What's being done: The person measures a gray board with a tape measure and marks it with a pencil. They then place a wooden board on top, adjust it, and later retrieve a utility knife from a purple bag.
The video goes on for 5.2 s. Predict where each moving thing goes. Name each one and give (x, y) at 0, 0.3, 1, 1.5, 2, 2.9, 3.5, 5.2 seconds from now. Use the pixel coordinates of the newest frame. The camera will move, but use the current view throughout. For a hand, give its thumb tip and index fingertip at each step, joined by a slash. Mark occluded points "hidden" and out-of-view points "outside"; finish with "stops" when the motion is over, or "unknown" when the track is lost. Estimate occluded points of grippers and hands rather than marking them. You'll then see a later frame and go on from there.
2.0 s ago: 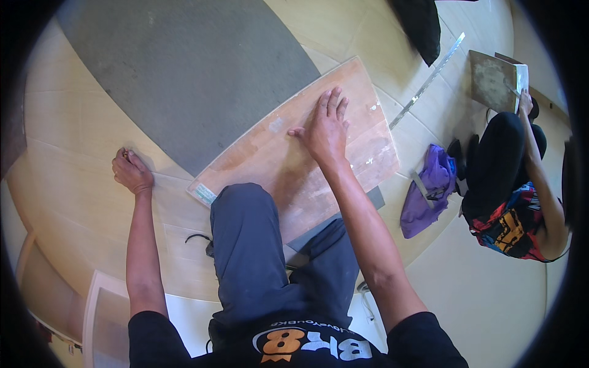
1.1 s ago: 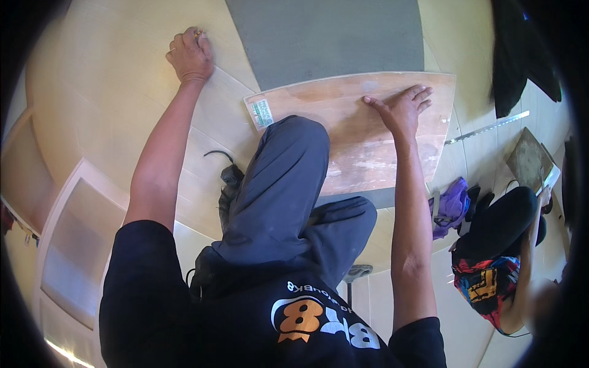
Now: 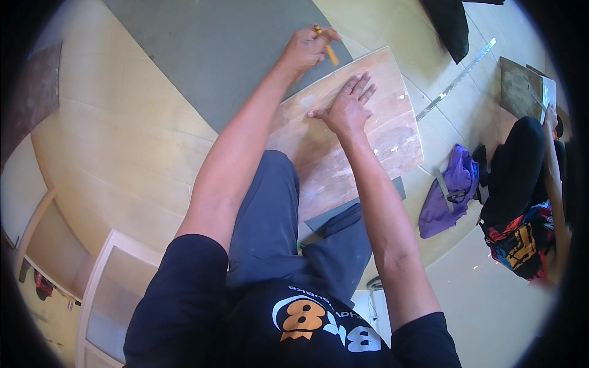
yellow pencil: (327, 46) (337, 48) (272, 91) (178, 108) (185, 105) (217, 152) (212, 159) (193, 216)
plywood board: (336, 138) (336, 138) (336, 138) (336, 138) (336, 138) (321, 133) (320, 139) (398, 261)
long gray sheet: (221, 46) (221, 46) (221, 46) (221, 46) (221, 46) (221, 46) (221, 46) (258, 141)
left hand: (337, 33)/(340, 40) (348, 54)/(346, 52) (284, 98)/(281, 95) (180, 103)/(178, 107) (193, 96)/(187, 96) (238, 135)/(223, 122) (234, 135)/(227, 130) (271, 167)/(267, 166)
right hand: (312, 115)/(361, 77) (313, 115)/(362, 78) (313, 112)/(361, 74) (314, 109)/(361, 72) (325, 102)/(368, 67) (318, 179)/(340, 172) (342, 186)/(342, 181) (407, 291)/(409, 282)

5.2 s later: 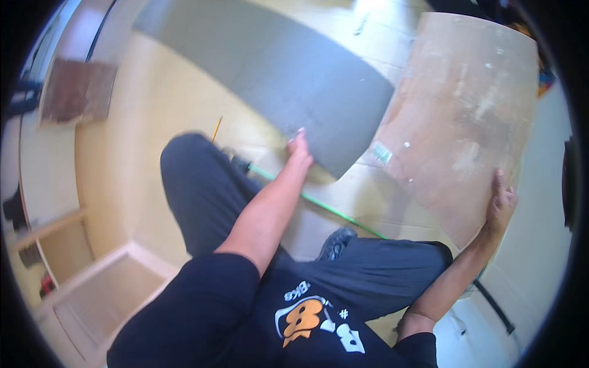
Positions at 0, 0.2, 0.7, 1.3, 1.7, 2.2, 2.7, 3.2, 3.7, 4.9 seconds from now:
plywood board: (460, 120) (462, 116) (443, 111) (300, 93) (279, 93) (259, 92) stops
long gray sheet: (276, 74) (282, 60) outside outside outside (276, 25) (330, 66) (275, 42) stops
black tape measure with green blade: (239, 164) (239, 164) (239, 164) (239, 164) (239, 164) (239, 164) (254, 200) (298, 185) (301, 187) hidden
left hand: (300, 133)/(297, 141) (287, 105)/(285, 107) (264, 11)/(277, 6) outside (364, 35)/(361, 39) (352, 107)/(349, 111) (378, 124)/(367, 135) (256, 165)/(261, 145) (296, 201)/(301, 174) unknown
right hand: (498, 168)/(493, 166) (493, 159)/(488, 159) (482, 148)/(475, 146) (394, 103)/(383, 97) (361, 87)/(352, 82) (329, 183)/(328, 170) (314, 213)/(314, 202) (361, 172)/(359, 170) (318, 201)/(318, 178) unknown

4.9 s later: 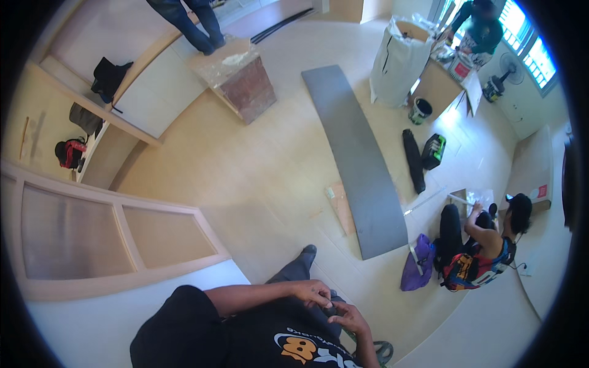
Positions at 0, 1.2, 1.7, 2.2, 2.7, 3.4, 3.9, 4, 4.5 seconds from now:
black tape measure with green blade: (331, 307) (317, 221) (244, 178) (210, 147) (166, 157) (130, 100) (130, 85) hidden hidden
left hand: (330, 305)/(327, 304) (315, 212)/(311, 222) (257, 195)/(262, 192) (224, 163)/(230, 159) (174, 165)/(176, 167) (132, 97)/(133, 99) (136, 83)/(136, 84) (141, 82)/(141, 83) (178, 99)/(178, 100)
right hand: (327, 320)/(328, 305) (310, 232)/(313, 227) (257, 187)/(267, 198) (227, 153)/(233, 166) (239, 121)/(245, 133) (216, 131)/(220, 138) (194, 140)/(195, 149) (194, 139)/(196, 147) (204, 151)/(208, 157)

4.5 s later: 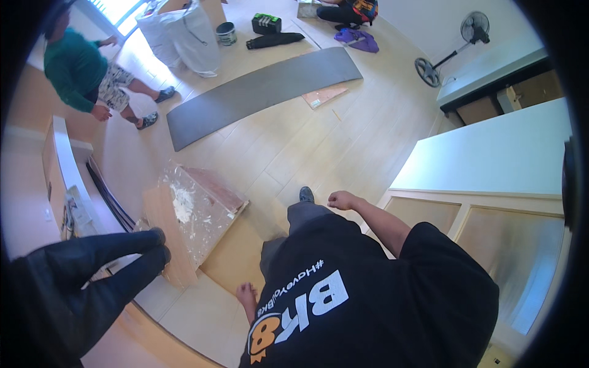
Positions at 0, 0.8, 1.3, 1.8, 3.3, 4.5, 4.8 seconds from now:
left hand: (247, 282)/(247, 284) (260, 167)/(259, 172) (302, 71)/(300, 75) (343, 97)/(342, 104) (354, 70)/(350, 71) (332, 64)/(327, 63) (333, 65)/(328, 64)
right hand: (328, 205)/(330, 201) (380, 174)/(381, 177) (390, 114)/(388, 117) (415, 108)/(411, 111) (368, 46)/(367, 45) (360, 47)/(360, 42) (353, 40)/(348, 38)

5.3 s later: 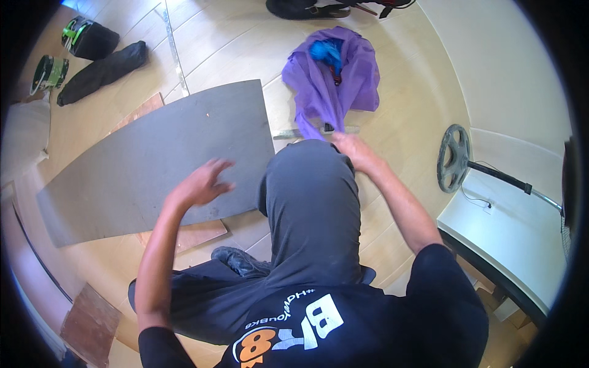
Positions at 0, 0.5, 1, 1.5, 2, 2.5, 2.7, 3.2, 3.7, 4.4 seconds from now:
purple bag: (331, 78) (335, 78) (350, 73) (361, 66) (355, 79) (372, 63) (382, 69) (386, 79) (379, 83) (365, 86)
crumpled blue plastic bag: (326, 53) (331, 65) (407, 74) (428, 86) stops
left hand: (232, 180)/(229, 159) (310, 100)/(303, 96) (290, 30)/(292, 32) (319, 30)/(316, 31) (298, 18)/(300, 15) (323, 4)/outside (335, 21)/(339, 4) (347, 33)/(350, 14) (336, 26)/(337, 6) (316, 29)/(318, 9)
right hand: (333, 156)/(333, 152) (341, 86)/(335, 81) (411, 87)/(421, 82) (341, 84)/(333, 62) (355, 107)/(349, 86) (335, 65)/(335, 51) (342, 71)/(339, 55) (340, 118)/(339, 107) (350, 86)/(350, 73) (297, 101)/(296, 90)

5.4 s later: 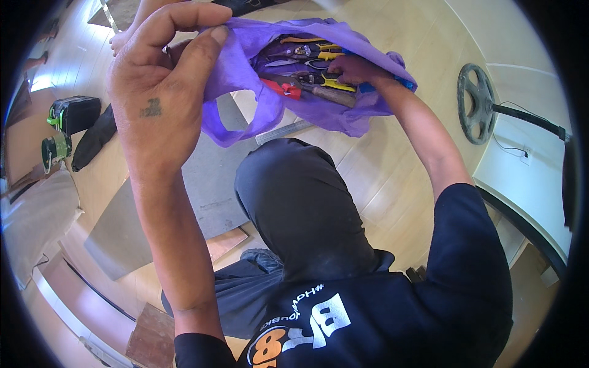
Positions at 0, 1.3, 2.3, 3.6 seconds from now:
purple bag: (304, 78) (303, 73) (266, 68) (290, 55)
crumpled blue plastic bag: (391, 86) (373, 74) hidden (313, 85)
left hand: (217, 33)/(212, 15) (223, 2)/outside (162, 82)/(155, 53) (217, 211)/(209, 200)
right hand: (340, 81)/(328, 69) (354, 56)/(350, 47) (317, 131)/(317, 108) (309, 68)/(308, 50)

